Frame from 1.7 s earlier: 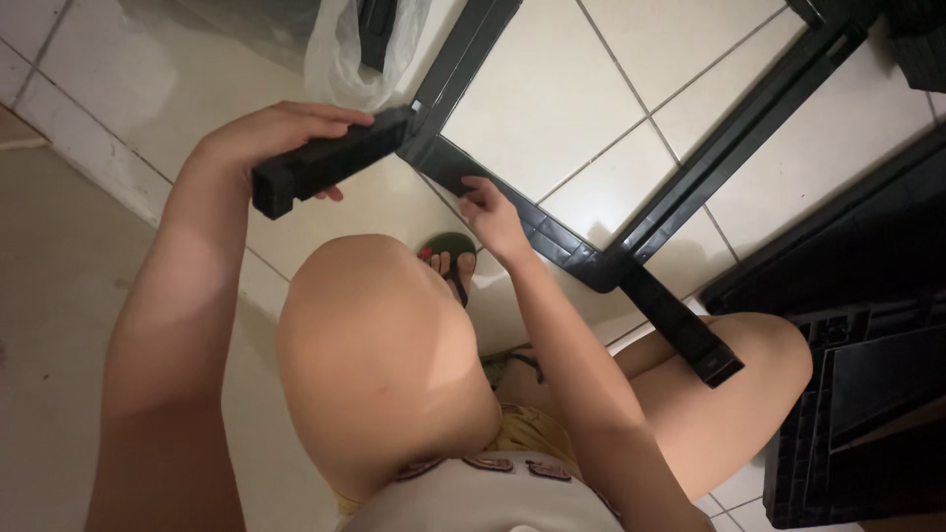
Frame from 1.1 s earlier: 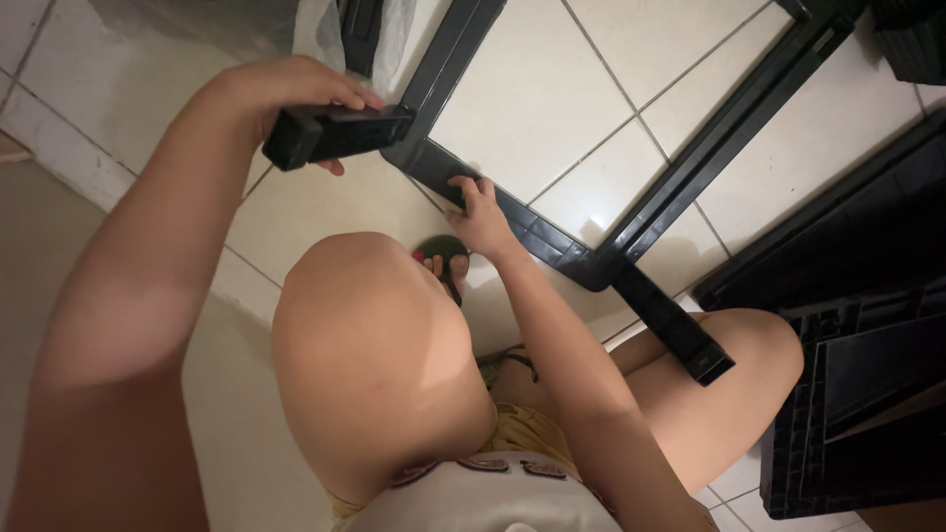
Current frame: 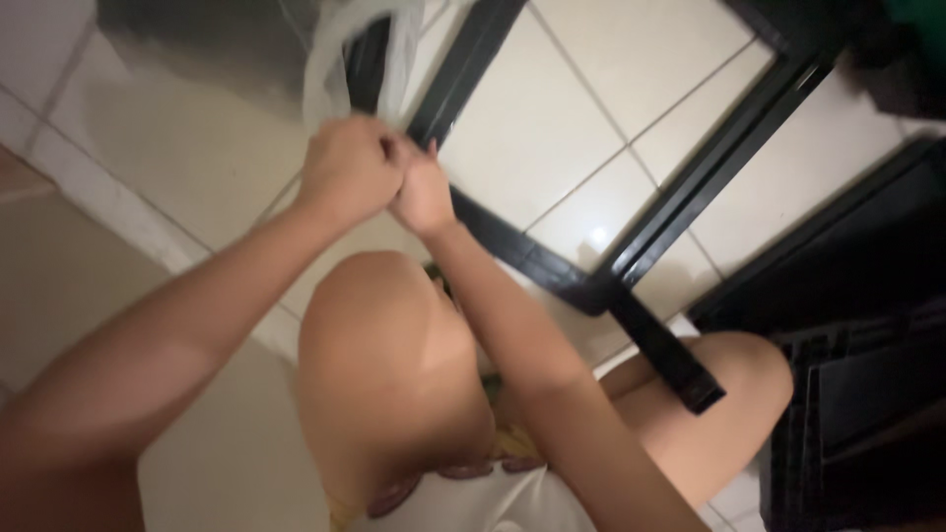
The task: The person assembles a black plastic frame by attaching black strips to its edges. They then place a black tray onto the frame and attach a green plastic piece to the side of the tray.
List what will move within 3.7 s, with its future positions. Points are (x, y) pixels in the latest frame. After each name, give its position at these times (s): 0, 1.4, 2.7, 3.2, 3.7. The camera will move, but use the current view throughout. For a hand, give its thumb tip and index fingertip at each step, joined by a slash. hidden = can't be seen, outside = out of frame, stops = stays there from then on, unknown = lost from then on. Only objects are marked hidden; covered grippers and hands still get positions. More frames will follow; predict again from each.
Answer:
black plastic leg strip: (389, 149) (401, 153) (386, 168) (363, 158) (363, 158)
left hand: (401, 145)/(401, 145) (385, 161)/(400, 146) (395, 178)/(398, 149) (376, 65)/(376, 60) outside
right hand: (375, 180)/(385, 142) (466, 224)/(456, 182) (449, 248)/(459, 189) (447, 253)/(455, 196) (449, 257)/(461, 202)

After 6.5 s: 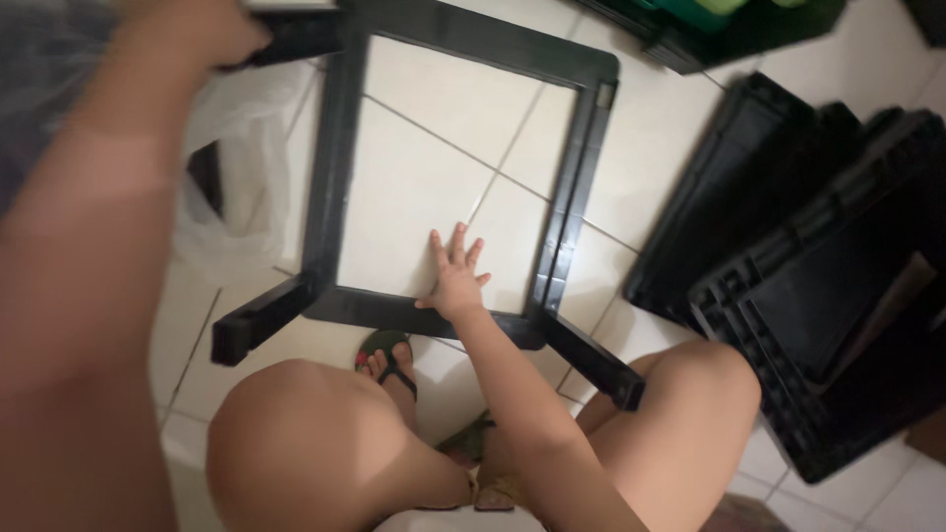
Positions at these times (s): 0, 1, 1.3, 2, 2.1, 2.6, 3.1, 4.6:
black plastic leg strip: (284, 37) (490, 49) (498, 80) (551, 145) (539, 148) (555, 176) (567, 166) (681, 267)
stack of black plastic frames: (835, 288) (835, 288) (835, 288) (835, 288) (835, 288) (835, 288) (855, 263) (909, 343)
left hand: (263, 35)/(245, 23) (362, 99)/(343, 22) (414, 135)/(396, 81) (463, 200)/(471, 152) (464, 204)/(467, 151) (473, 219)/(470, 177) (467, 214)/(463, 174) (680, 239)/(645, 232)
right hand: (420, 313)/(434, 231) (410, 307)/(422, 225) (407, 299)/(421, 225) (458, 204)/(476, 154) (470, 230)/(513, 159) (631, 244)/(636, 232) (677, 244)/(693, 226) (698, 250)/(702, 267)

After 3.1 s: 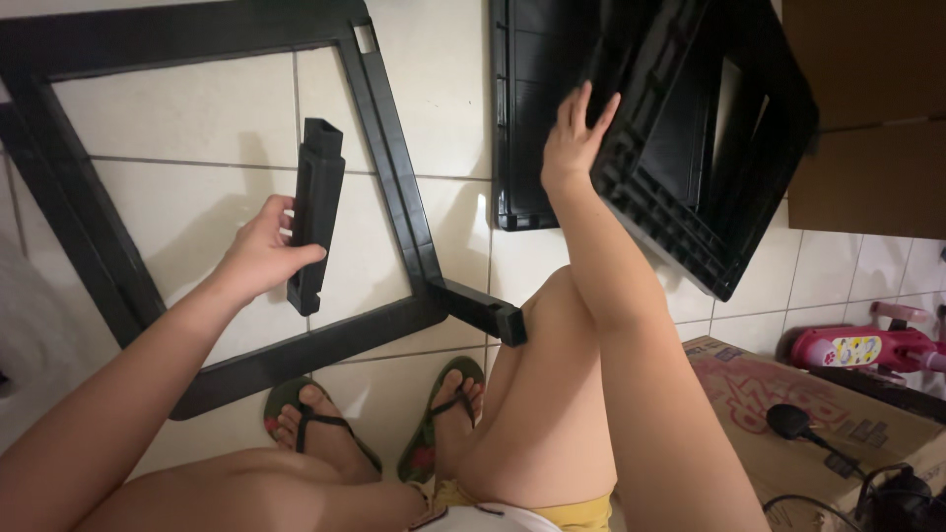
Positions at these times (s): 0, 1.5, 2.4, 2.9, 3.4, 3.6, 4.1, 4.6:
black plastic leg strip: (313, 216) (496, 254) stops
stack of black plastic frames: (698, 136) (710, 184) (890, 262) (818, 124) (774, 92) (778, 84) (856, 81) outside
left hand: (317, 251)/(297, 207) (561, 149)/(533, 151) (836, 178)/(798, 144) (797, 213)/(804, 200) (709, 214)/(732, 178) (706, 195)/(731, 170) (798, 194)/(833, 165) (874, 283)/(910, 253)
right hand: (563, 154)/(571, 127) (578, 157)/(599, 163) (784, 185)/(783, 163) (694, 207)/(665, 176) (695, 217)/(668, 181) (710, 210)/(683, 173) (747, 159)/(726, 114) (744, 195)/(726, 157)

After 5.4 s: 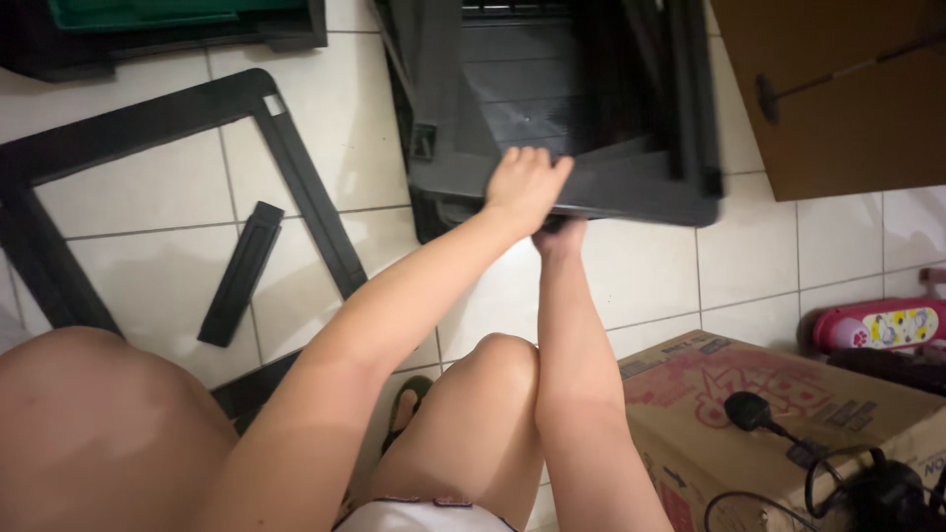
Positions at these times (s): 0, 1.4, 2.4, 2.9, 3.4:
black plastic leg strip: (241, 275) (241, 275) (112, 301) outside hidden
stack of black plastic frames: (554, 86) (526, 90) stops
left hand: (542, 194)/(557, 164) (386, 205)/(355, 189) (190, 300)/(154, 279) outside outside
right hand: (582, 189)/(559, 172) (474, 131)/(495, 82) (336, 301)/(325, 242) (370, 267)/(339, 235) (368, 262)/(342, 232)

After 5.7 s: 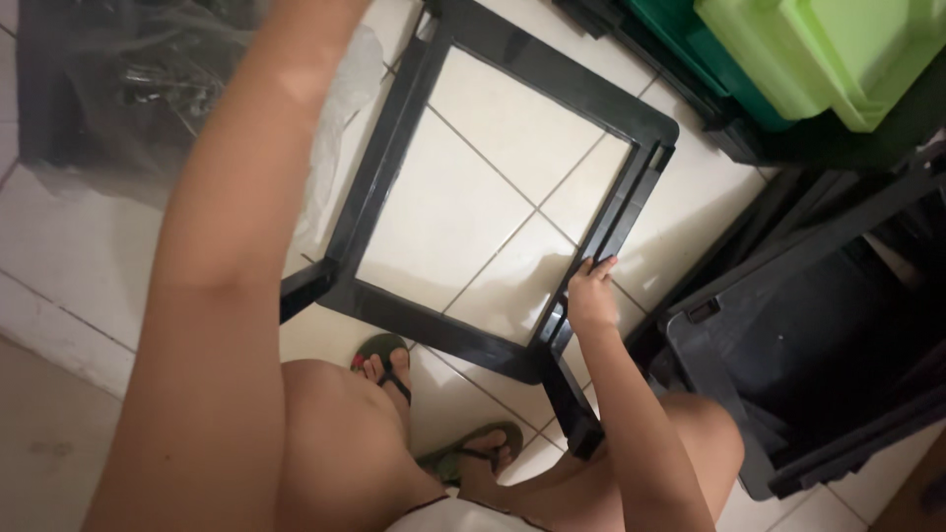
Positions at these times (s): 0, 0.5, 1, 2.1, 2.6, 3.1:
black plastic leg strip: hidden hidden (415, 31) hidden hidden (470, 13)
black plastic leg strip: hidden hidden hidden hidden (238, 144) (600, 116)
right hand: (585, 291)/(593, 257) (584, 292)/(591, 254) (584, 290)/(592, 254) (567, 304)/(582, 251) (566, 286)/(575, 252) (563, 278)/(576, 245)

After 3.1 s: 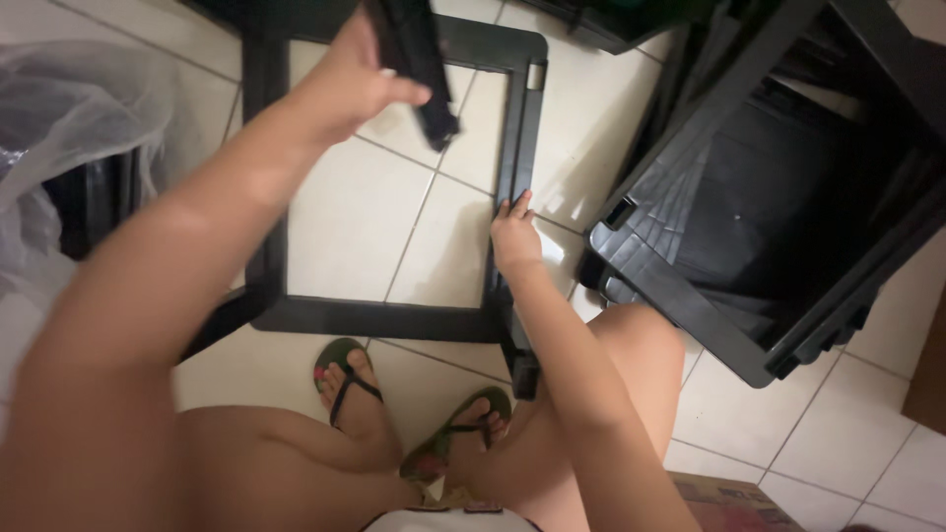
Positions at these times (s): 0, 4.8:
black plastic leg strip: (411, 62) (630, 46)
left hand: (425, 94)/(420, 6) (602, 45)/(587, 25)

